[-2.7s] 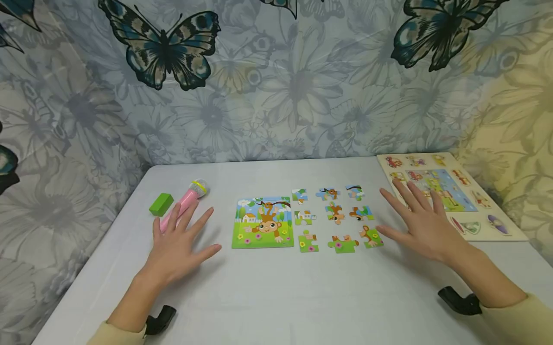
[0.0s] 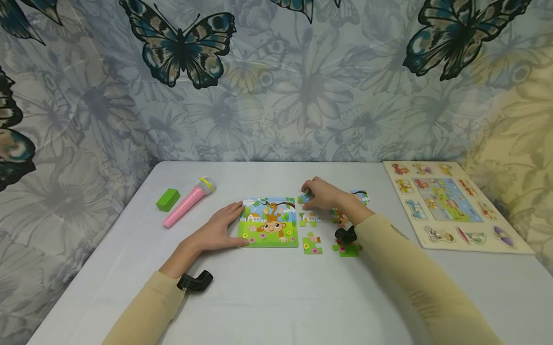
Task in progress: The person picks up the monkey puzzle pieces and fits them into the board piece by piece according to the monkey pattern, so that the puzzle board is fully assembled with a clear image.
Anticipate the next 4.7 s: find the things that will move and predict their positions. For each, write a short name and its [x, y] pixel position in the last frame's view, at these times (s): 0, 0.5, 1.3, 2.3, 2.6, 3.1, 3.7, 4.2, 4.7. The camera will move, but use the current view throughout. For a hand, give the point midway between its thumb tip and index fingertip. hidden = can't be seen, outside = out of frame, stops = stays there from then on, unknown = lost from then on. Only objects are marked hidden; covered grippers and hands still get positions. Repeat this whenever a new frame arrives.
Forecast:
puzzle corner piece with cloud and tree: [305, 197] [303, 196] [290, 194] [252, 202] stops
right hand: [310, 200] [310, 196] [297, 193] [262, 201] [263, 203] [263, 209] [262, 209] [265, 206] [286, 195]

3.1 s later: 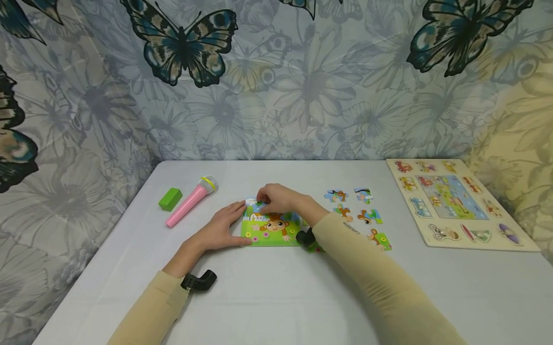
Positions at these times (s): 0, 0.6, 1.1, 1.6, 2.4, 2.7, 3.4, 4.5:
right hand: [265, 208] [265, 208] [267, 205] [289, 194] [333, 191] [341, 192] [346, 197] [345, 189]

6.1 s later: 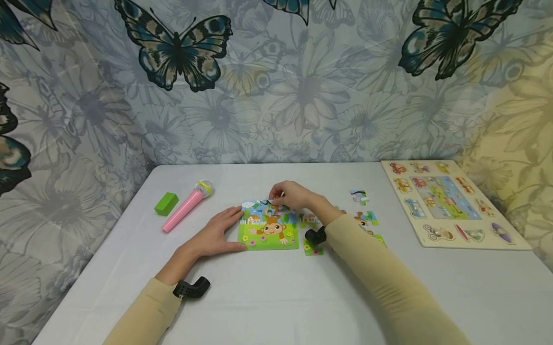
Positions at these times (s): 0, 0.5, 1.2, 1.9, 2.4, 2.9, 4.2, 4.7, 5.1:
right hand: [279, 203] [279, 205] [277, 212] [282, 209] [304, 202] [329, 190] [366, 194] [369, 195] [370, 188]

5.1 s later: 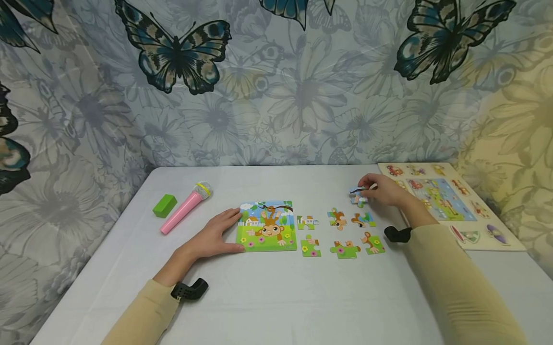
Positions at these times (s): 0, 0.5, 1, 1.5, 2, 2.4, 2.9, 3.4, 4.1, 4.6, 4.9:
puzzle corner piece with branch and sky: [359, 195] [337, 190] [303, 195] [283, 199] [281, 204] [283, 205] stops
right hand: [367, 190] [347, 187] [313, 192] [292, 197] [289, 202] [290, 204] [287, 208] [286, 212] [290, 210] [301, 212] [308, 217]

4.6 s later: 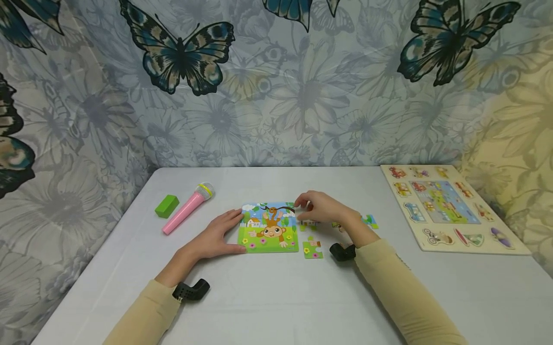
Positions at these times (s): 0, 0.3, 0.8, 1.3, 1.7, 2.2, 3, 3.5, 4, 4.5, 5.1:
puzzle piece with house and fence: [308, 224] [308, 224] [307, 224] [308, 224] [309, 224] [302, 219] [262, 223] [254, 222] [251, 223] stops
right hand: [303, 214] [310, 219] [315, 225] [313, 224] [314, 220] [307, 212] [268, 217] [259, 219] [263, 223] [263, 228] [261, 228]

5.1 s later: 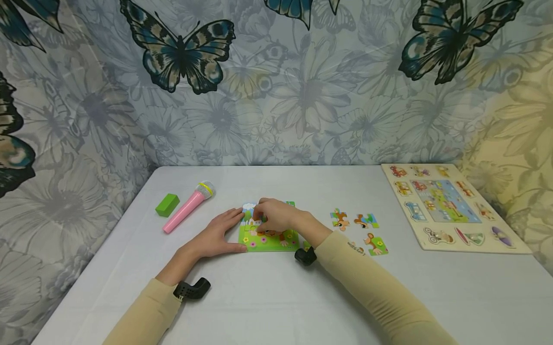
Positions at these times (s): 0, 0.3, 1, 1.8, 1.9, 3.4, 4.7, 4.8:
right hand: [262, 227] [262, 227] [263, 229] [267, 223] [271, 221] [343, 218] [345, 210] [344, 208]

